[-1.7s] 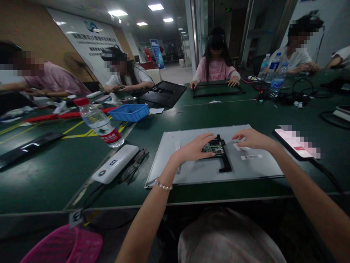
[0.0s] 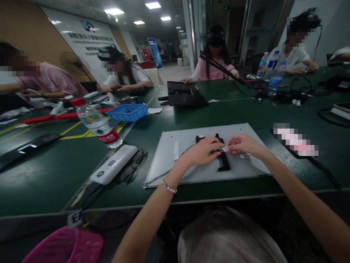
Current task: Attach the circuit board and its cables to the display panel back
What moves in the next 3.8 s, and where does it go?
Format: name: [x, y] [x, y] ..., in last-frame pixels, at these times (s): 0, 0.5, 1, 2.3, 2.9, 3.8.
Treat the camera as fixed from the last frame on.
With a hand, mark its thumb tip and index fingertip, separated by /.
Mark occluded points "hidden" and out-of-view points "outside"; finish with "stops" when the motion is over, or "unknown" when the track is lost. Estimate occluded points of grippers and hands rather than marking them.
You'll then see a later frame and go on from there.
long white tape strip: [176, 150] [176, 150] [176, 150] [177, 152] [180, 150] [181, 156]
left hand: [219, 153]/[227, 147] [219, 154]/[226, 152] [220, 154]/[225, 152] [177, 144]/[179, 136] [175, 137]/[175, 137] [183, 161]/[186, 155]
right hand: [227, 148]/[228, 146] [226, 150]/[227, 149] [227, 149]/[225, 149] [237, 140]/[227, 138] [229, 141]/[220, 136] [189, 180]/[186, 167]

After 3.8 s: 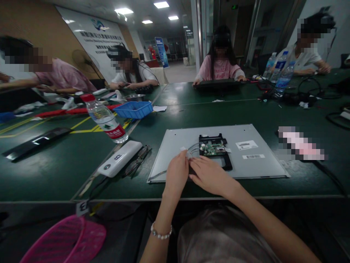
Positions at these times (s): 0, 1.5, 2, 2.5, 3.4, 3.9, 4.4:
long white tape strip: [184, 153] [189, 154] [182, 148] [181, 146] [178, 141] stops
short white tape piece: [228, 150] [228, 150] [228, 149] [236, 147] [236, 148] [235, 147] [239, 148]
left hand: [186, 159]/[189, 153] [179, 145]/[184, 145] [179, 141]/[182, 140] [204, 136]/[205, 136] [205, 145]/[202, 125] [202, 158]/[203, 134] [192, 141]/[192, 129]
right hand: [191, 177]/[188, 165] [230, 149]/[229, 149] [230, 151]/[227, 148] [241, 145]/[239, 145] [236, 146]/[233, 141] [235, 148]/[233, 145] [211, 133]/[208, 129]

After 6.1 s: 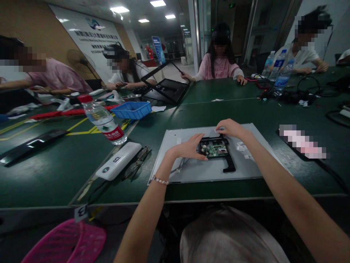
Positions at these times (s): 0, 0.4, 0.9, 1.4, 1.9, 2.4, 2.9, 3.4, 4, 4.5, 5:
right hand: [218, 132]/[216, 132] [223, 126]/[221, 127] [225, 130]/[223, 131] [224, 132]/[223, 131] [219, 126]/[218, 127] [206, 136]/[206, 138] stops

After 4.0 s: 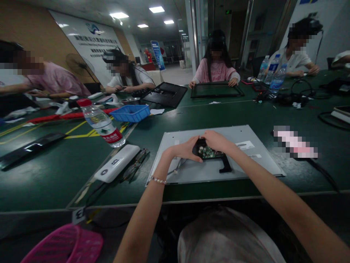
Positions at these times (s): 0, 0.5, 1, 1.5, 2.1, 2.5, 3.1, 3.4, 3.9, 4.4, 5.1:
short white tape piece: [236, 149] [236, 149] [236, 149] [236, 149] [236, 147] [232, 148] [227, 149] stops
left hand: [201, 163]/[203, 137] [202, 163]/[202, 137] [202, 163]/[202, 136] [202, 160]/[199, 134] [222, 160]/[225, 146] [214, 157]/[225, 151] [219, 157]/[224, 142] [216, 155]/[225, 144] [217, 157]/[228, 153] [218, 157]/[227, 153] [218, 155]/[227, 149]
right hand: [207, 139]/[203, 141] [205, 139]/[201, 139] [206, 139]/[202, 139] [219, 135]/[214, 134] [238, 151]/[235, 148] [235, 147]/[233, 147] [230, 149]/[226, 145] [230, 150]/[227, 147] [228, 152]/[228, 151] [229, 152]/[227, 152] [233, 148]/[230, 149]

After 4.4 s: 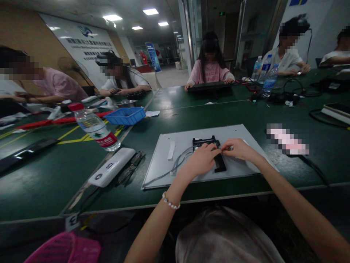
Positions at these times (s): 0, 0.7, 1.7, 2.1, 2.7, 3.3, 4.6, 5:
left hand: [213, 158]/[221, 153] [213, 156]/[221, 150] [213, 154]/[219, 149] [213, 153]/[220, 145] [213, 155]/[224, 150] [215, 156]/[223, 152] [210, 153]/[218, 145] [172, 147]/[176, 138]
right hand: [224, 152]/[222, 153] [227, 148]/[225, 149] [225, 151]/[223, 150] [225, 149]/[224, 148] [223, 150]/[222, 148] [223, 149]/[224, 145] [226, 147]/[223, 148] [228, 146]/[224, 146]

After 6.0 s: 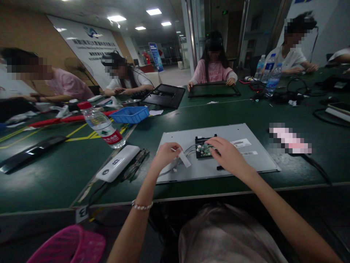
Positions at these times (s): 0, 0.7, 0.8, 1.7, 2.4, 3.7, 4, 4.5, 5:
short white tape piece: [223, 149] [223, 149] [223, 149] [223, 149] [222, 146] [232, 144] stops
left hand: [182, 150]/[182, 153] [182, 162]/[184, 157] [182, 162]/[184, 157] [183, 160]/[182, 154] [177, 152]/[179, 146] [200, 133]/[200, 135] [207, 131]/[207, 133] [201, 150]/[199, 131] [201, 158]/[199, 138]
right hand: [212, 150]/[204, 144] [188, 174]/[184, 168] [188, 177]/[184, 168] [200, 175]/[196, 168] [225, 150]/[220, 146] [233, 141]/[231, 143] [233, 141]/[231, 142] [226, 136]/[223, 135] [208, 136]/[207, 136]

